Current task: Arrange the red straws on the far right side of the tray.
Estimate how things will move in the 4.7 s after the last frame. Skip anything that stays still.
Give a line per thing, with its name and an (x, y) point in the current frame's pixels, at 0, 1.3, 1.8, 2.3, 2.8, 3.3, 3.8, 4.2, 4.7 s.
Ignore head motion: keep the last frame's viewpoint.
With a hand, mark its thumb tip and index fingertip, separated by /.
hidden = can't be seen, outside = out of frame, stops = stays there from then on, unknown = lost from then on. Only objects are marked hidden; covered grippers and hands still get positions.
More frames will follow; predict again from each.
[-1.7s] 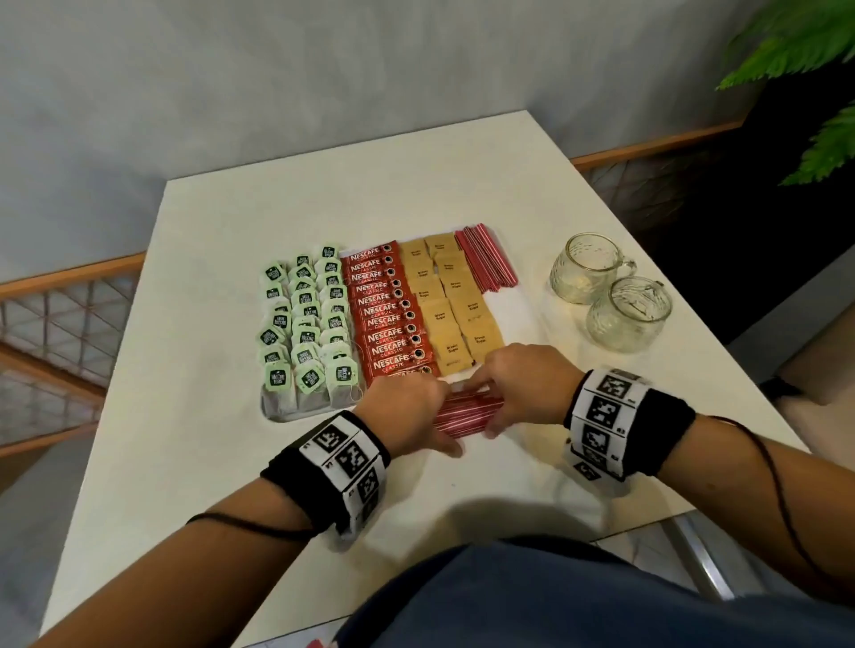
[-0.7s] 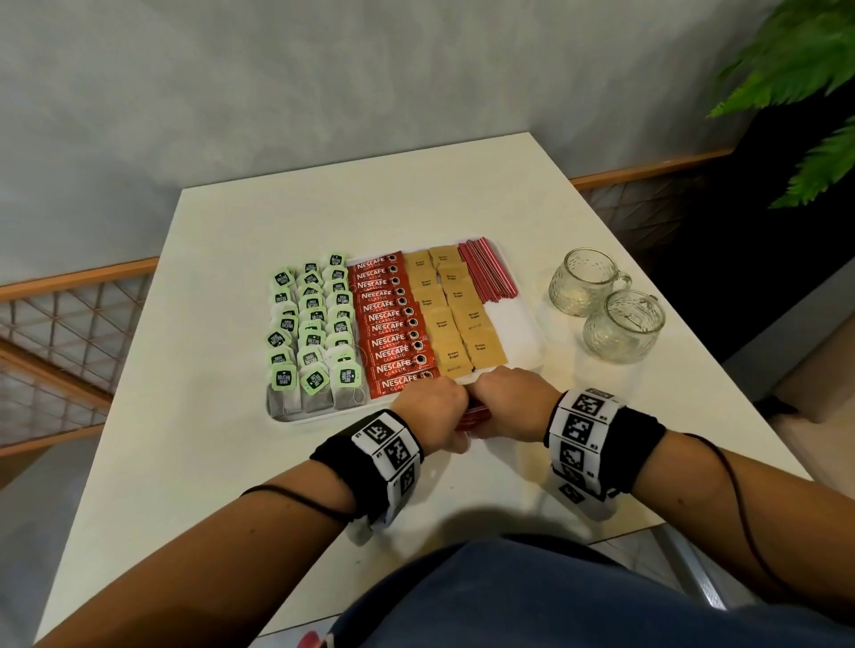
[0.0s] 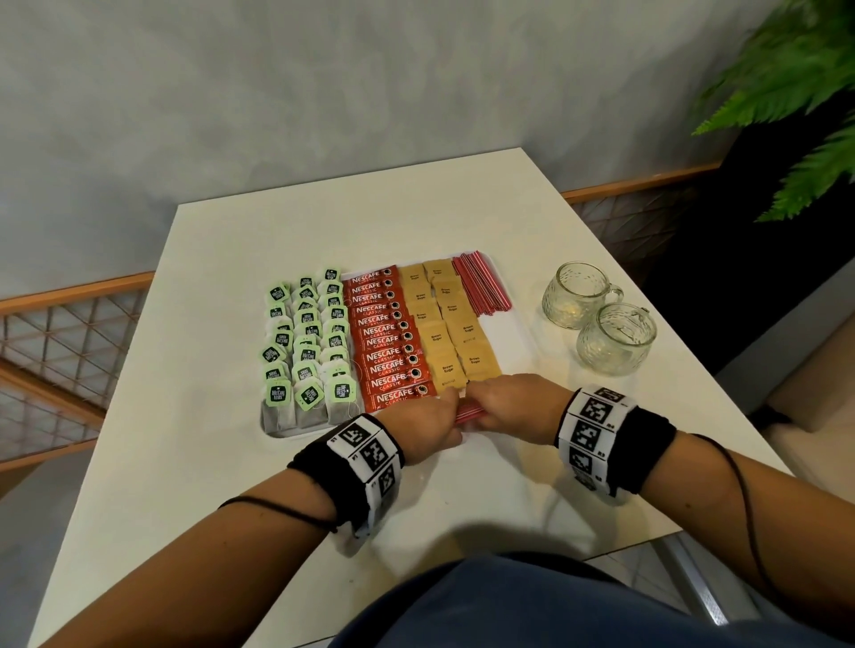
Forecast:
bundle of red straws: (468, 412) (438, 330) (468, 355) (470, 365) (463, 346) (473, 350) (476, 353) (435, 323) (450, 324)
left hand: (463, 430)/(454, 409) (464, 349)/(466, 359) (460, 389)/(462, 398) (468, 379)/(463, 371) (428, 305)/(449, 335) (484, 367)/(465, 347) (475, 373)/(460, 382) (457, 323)/(463, 349) (472, 334)/(486, 354)
right hand: (462, 424)/(474, 405) (442, 405)/(457, 289) (493, 302)/(480, 279) (470, 325)/(471, 359) (491, 311)/(516, 347) (485, 314)/(510, 340) (512, 275)/(486, 277) (459, 368)/(486, 258) (461, 358)/(469, 287)

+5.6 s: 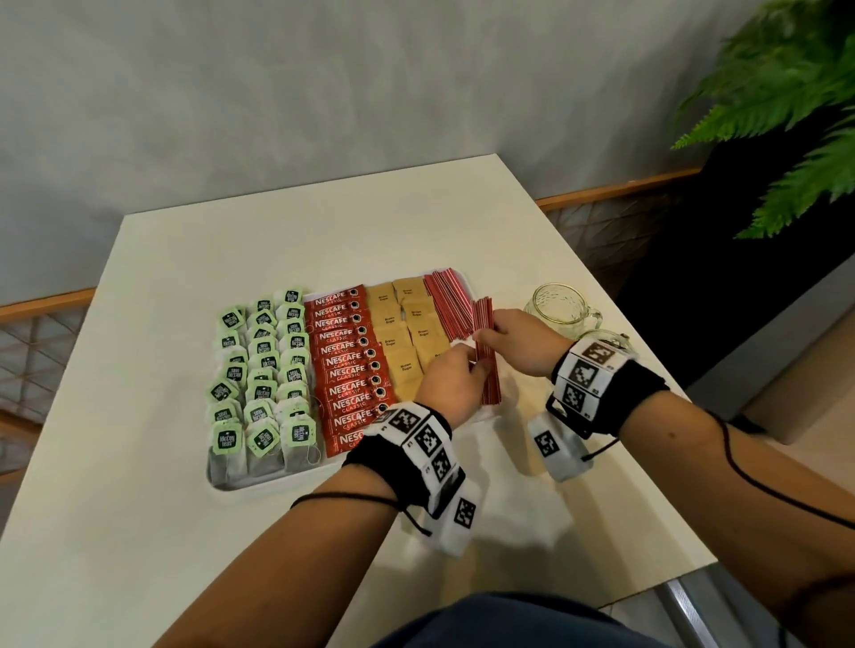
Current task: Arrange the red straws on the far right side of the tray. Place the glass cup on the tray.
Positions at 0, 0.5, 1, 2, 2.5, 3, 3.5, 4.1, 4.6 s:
bundle of red straws: (486, 351) (486, 371) (484, 374) (486, 376) (482, 373) (464, 349) stops
white tray of tea bags and sachets: (354, 374) (354, 374) (354, 374) (354, 374) (354, 374) (356, 370) (342, 347) stops
textured glass cup: (608, 345) (608, 345) (608, 345) (608, 345) (608, 345) (608, 345) (608, 345) (619, 353) (563, 387)
left hand: (488, 357)/(486, 366) (475, 382)/(481, 387) (477, 375)/(459, 332) (494, 405)/(469, 330) (475, 410)/(434, 325) (334, 477)/(231, 380) (313, 445)/(228, 348) (394, 409)/(344, 334) (568, 428)/(548, 429)
right hand: (477, 334)/(487, 350) (472, 349)/(484, 347) (478, 366)/(467, 323) (506, 389)/(479, 336) (489, 398)/(475, 330) (445, 444)/(484, 324) (423, 413)/(465, 293) (526, 340)/(533, 327) (596, 365)/(604, 376)

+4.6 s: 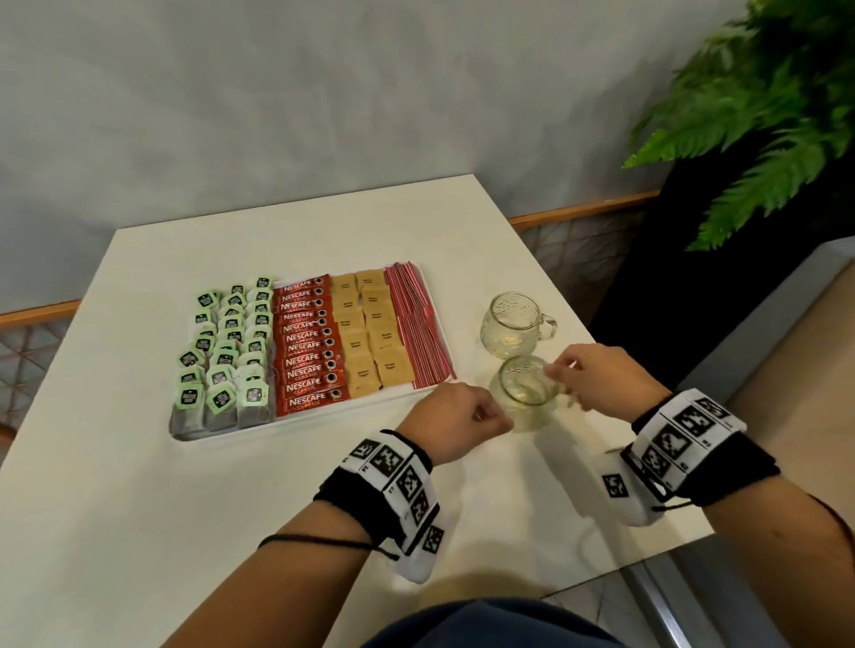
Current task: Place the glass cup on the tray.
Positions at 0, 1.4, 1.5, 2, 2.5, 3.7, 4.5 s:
textured glass cup: (525, 391) (391, 311) (388, 311) (402, 311) (460, 316) (482, 326) (483, 331)
textured glass cup: (512, 326) (461, 268) stops
left hand: (514, 424)/(497, 426) (361, 305)/(353, 302) (358, 305)/(350, 303) (372, 307)/(363, 307) (417, 308)/(424, 296) (489, 339)/(454, 300) (471, 344)/(438, 297)
right hand: (545, 366)/(555, 378) (482, 246)/(478, 257) (477, 249)/(473, 260) (469, 250)/(476, 244) (462, 341)/(459, 292) (509, 307)/(506, 313) (512, 312)/(513, 305)

